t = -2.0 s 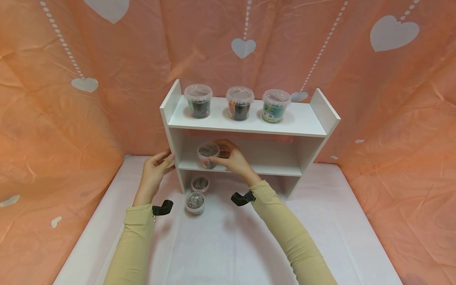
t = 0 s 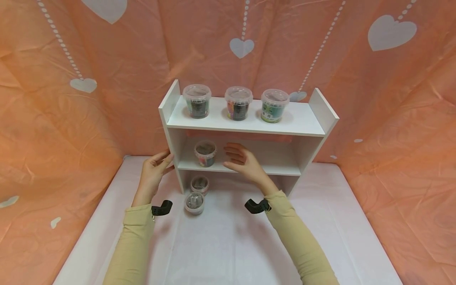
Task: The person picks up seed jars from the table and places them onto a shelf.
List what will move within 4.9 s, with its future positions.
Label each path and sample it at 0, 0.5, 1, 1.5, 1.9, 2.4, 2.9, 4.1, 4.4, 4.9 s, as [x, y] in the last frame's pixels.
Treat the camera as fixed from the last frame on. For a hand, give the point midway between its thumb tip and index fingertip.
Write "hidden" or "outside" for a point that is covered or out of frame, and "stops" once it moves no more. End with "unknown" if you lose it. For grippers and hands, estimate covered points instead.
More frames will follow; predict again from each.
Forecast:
right hand: [223, 154] [226, 161] [225, 169] [222, 175] [220, 178] [215, 185] [211, 190] [204, 203] [202, 204] [199, 204]

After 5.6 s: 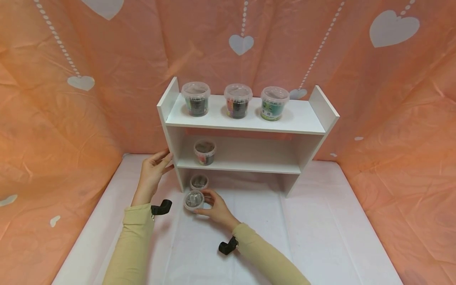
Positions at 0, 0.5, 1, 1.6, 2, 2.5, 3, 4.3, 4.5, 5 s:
clear seed jar with gray-green label: [194, 201] [194, 202] [199, 202] [210, 200] [215, 198] [222, 197] [229, 197] [239, 192] [239, 191] [239, 188]
right hand: [194, 202] [194, 202] [199, 202] [210, 199] [216, 198] [222, 197] [229, 198] [239, 192] [240, 192] [240, 188]

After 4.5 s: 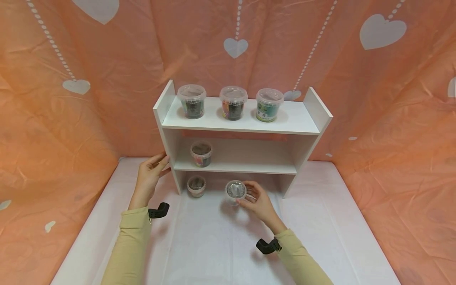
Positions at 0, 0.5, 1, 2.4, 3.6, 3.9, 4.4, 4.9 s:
clear seed jar with gray-green label: [236, 192] [236, 189] [237, 182] [238, 159] [235, 154] stops
right hand: [237, 193] [237, 189] [238, 183] [239, 157] [237, 152] stops

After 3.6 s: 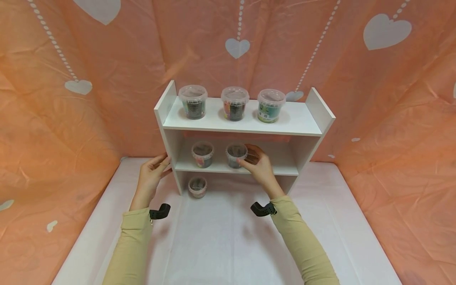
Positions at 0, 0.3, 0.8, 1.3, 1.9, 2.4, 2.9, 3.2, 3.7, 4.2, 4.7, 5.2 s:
right hand: [238, 153] [237, 151] [236, 150] [238, 151] [244, 155] [246, 166] [243, 174] [240, 180] [235, 189] [230, 192] [223, 194] [220, 193]

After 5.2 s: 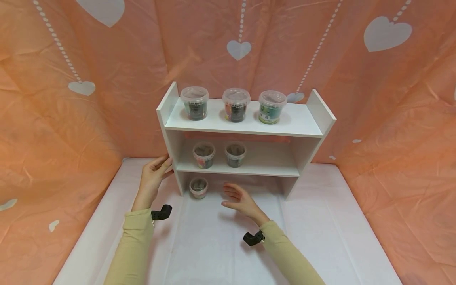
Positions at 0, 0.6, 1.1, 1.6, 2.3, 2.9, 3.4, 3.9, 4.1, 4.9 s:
right hand: [221, 194] [216, 189] [211, 189] [207, 190] [202, 189] stops

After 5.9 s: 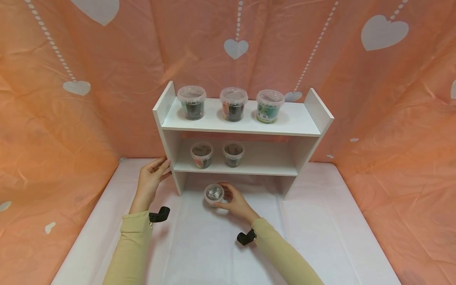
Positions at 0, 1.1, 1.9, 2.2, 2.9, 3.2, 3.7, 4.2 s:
clear seed jar with silvery contents: [214, 195] [229, 195] [245, 192] [250, 190] [261, 180] [264, 174] [265, 165] [263, 158]
right hand: [213, 195] [229, 195] [244, 193] [250, 191] [261, 181] [264, 175] [264, 166] [263, 157]

